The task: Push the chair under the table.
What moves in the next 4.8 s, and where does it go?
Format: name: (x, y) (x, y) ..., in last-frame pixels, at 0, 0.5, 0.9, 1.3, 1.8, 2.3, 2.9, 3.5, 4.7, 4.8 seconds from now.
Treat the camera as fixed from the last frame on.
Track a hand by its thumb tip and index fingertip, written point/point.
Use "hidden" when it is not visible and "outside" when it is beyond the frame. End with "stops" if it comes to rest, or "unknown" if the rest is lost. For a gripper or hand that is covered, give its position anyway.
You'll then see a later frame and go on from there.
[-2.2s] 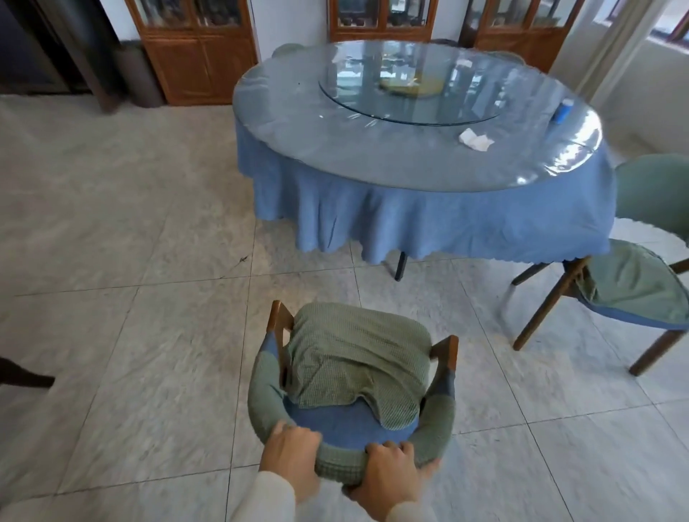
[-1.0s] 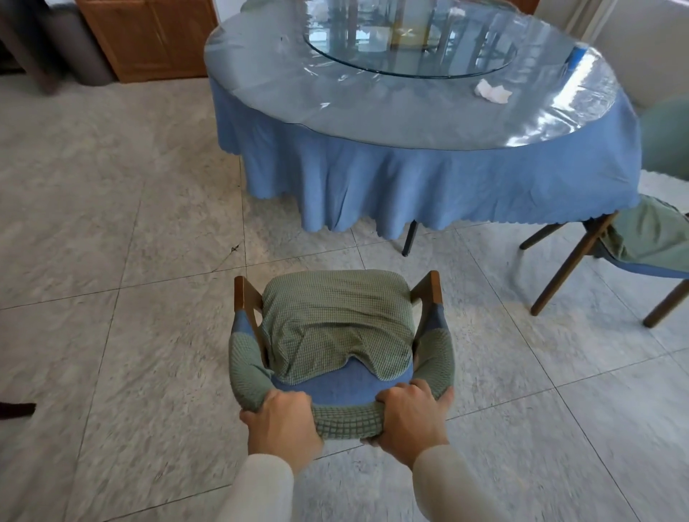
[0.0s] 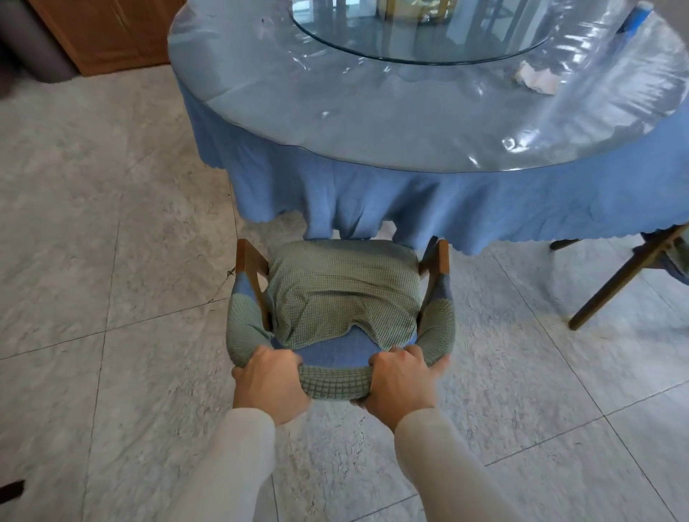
green-covered wooden armchair: (341, 317) (323, 257) (301, 219) (296, 183) (292, 165) (278, 154) (276, 121) hidden hidden hidden
left hand: (308, 382)/(304, 376) (292, 310)/(291, 310) (265, 264)/(267, 261) (269, 216)/(274, 154) (272, 184)/(285, 126) (267, 166)/(281, 112) (302, 116)/(313, 41) unknown
right hand: (352, 393)/(373, 375) (334, 318)/(353, 307) (302, 270)/(326, 264) (290, 221)/(326, 163) (307, 196)/(326, 136) (294, 178)/(316, 123) (329, 135)/(378, 75) unknown

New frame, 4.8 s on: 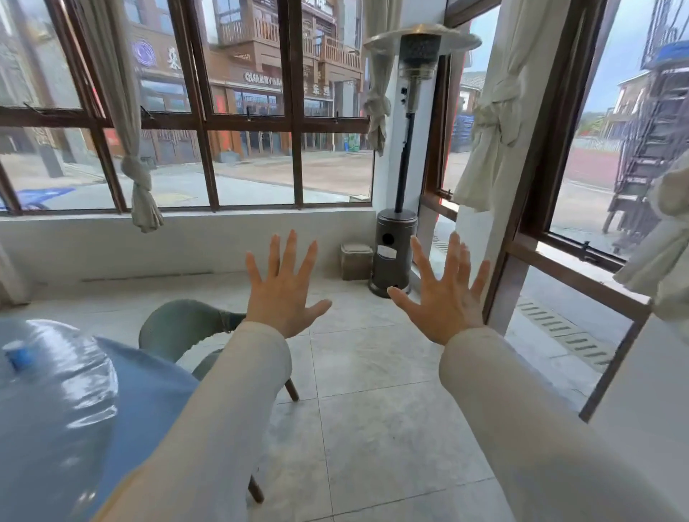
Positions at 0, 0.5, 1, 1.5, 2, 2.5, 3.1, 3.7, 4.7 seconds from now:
green-covered wooden armchair: (199, 347) (199, 347) (199, 347) (199, 347) (199, 347) (199, 347) (199, 347) (199, 347) (226, 349)
left hand: (331, 297)/(312, 240) (363, 233)/(350, 198) (336, 209)/(324, 184) (319, 194)/(308, 175) (278, 184)/(266, 170) (215, 201)/(197, 190) (153, 249)/(133, 249) (163, 304)/(174, 315) (200, 298)/(188, 312)
right hand: (393, 286)/(420, 238) (411, 218)/(427, 191) (363, 202)/(373, 182) (337, 186)/(344, 170) (292, 177)/(294, 164) (222, 190)/(218, 178) (141, 234)/(122, 222) (146, 308)/(145, 310) (177, 309)/(177, 318)

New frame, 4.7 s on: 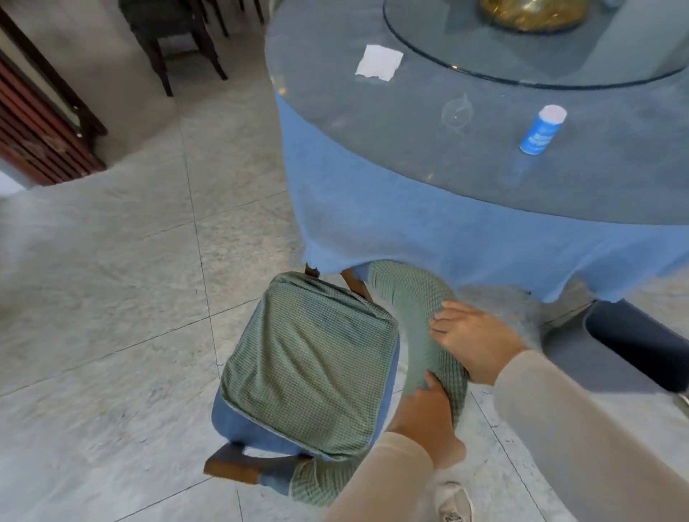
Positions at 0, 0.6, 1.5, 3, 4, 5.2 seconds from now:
green-covered wooden armchair: (328, 371) (273, 444) outside (278, 305) (349, 207) (373, 189)
left hand: (442, 440)/(425, 364) outside outside (205, 344)/(207, 334) (321, 216)/(340, 165) (361, 186)/(377, 129)
right hand: (453, 353)/(432, 334) outside outside (204, 357)/(250, 362) (321, 218)/(377, 173) (363, 185)/(415, 137)

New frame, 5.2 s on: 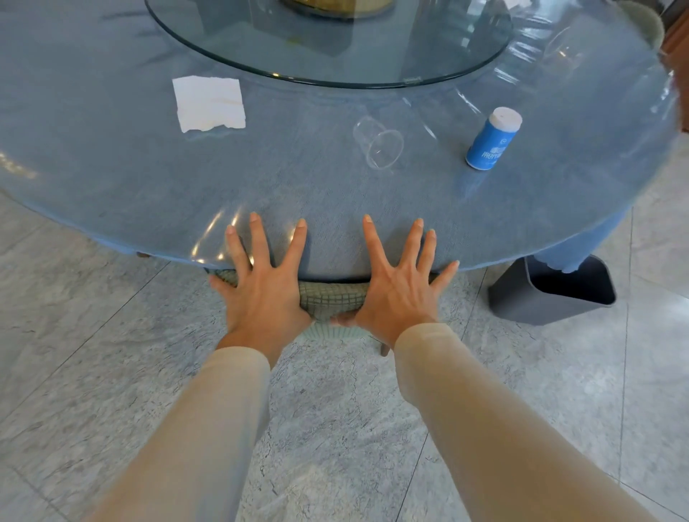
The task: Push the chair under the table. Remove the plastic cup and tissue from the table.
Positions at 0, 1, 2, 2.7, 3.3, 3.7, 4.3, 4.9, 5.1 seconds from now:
green-covered wooden armchair: (332, 305) (350, 311) stops
clear plastic cup: (378, 143) (378, 143) (378, 143) (378, 143) (351, 128) (334, 99) (322, 102) (335, 102) (335, 102)

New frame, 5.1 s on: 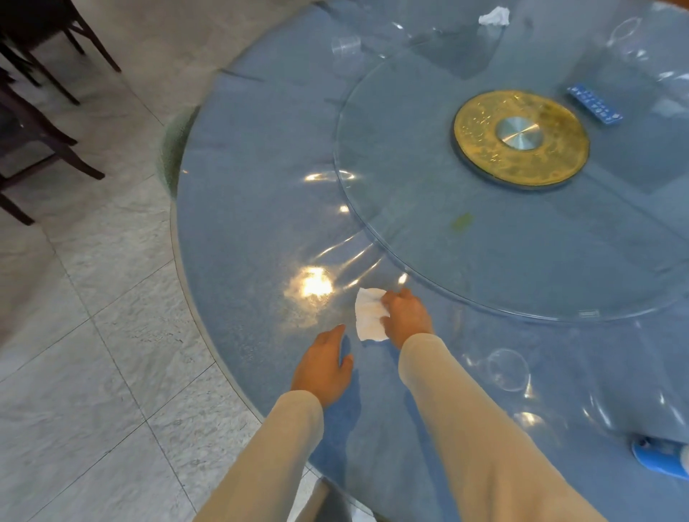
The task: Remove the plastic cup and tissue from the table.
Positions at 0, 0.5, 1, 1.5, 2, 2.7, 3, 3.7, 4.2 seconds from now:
white paper tissue: (371, 314) (390, 324) (462, 348) (435, 372) (294, 304) (50, 236) (39, 175) (68, 58) outside
clear plastic cup: (505, 369) (505, 369) (500, 365) (495, 360) (383, 287) (138, 202) (115, 146) (141, 57) (169, 4)
left hand: (353, 350)/(342, 322) (385, 324)/(379, 295) (470, 350)/(468, 342) (423, 369)/(430, 366) (283, 316)/(296, 325) (31, 239)/(54, 238) (23, 178)/(40, 182) (54, 58)/(68, 64) outside
right hand: (386, 317)/(386, 299) (393, 326)/(388, 318) (469, 348)/(471, 332) (486, 377)/(503, 347) (368, 309)/(383, 274) (112, 219)/(146, 189) (100, 160)/(122, 142) (122, 58)/(149, 49) (149, 0)/(176, 0)

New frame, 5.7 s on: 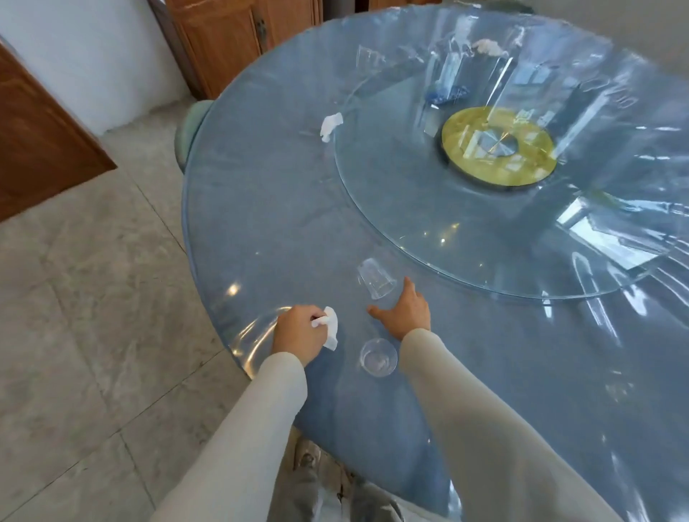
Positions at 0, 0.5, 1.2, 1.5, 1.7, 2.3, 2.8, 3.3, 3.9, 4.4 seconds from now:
white paper tissue: (328, 327) (335, 323) (333, 338) (330, 345) (321, 344) (201, 280) (66, 210) (104, 125) (203, 88) (243, 87)
clear plastic cup: (378, 357) (378, 357) (378, 357) (373, 359) (369, 354) (264, 244) (157, 184) (192, 120) (238, 114) (236, 114)
clear plastic cup: (376, 278) (380, 277) (382, 337) (373, 355) (369, 351) (263, 241) (153, 181) (189, 116) (235, 108) (234, 105)
left hand: (315, 325)/(323, 329) (322, 319)/(329, 322) (319, 335)/(325, 335) (316, 343)/(323, 344) (305, 341)/(316, 339) (185, 281)/(198, 280) (48, 212)/(65, 215) (94, 127)/(100, 128) (196, 83)/(202, 90) (240, 81)/(241, 89)
right hand: (368, 309)/(407, 281) (374, 288)/(400, 277) (370, 359)/(379, 313) (364, 378)/(371, 339) (361, 376)/(371, 340) (251, 260)/(270, 234) (128, 192)/(159, 174) (171, 120)/(193, 113) (221, 108)/(238, 107) (226, 82)/(260, 100)

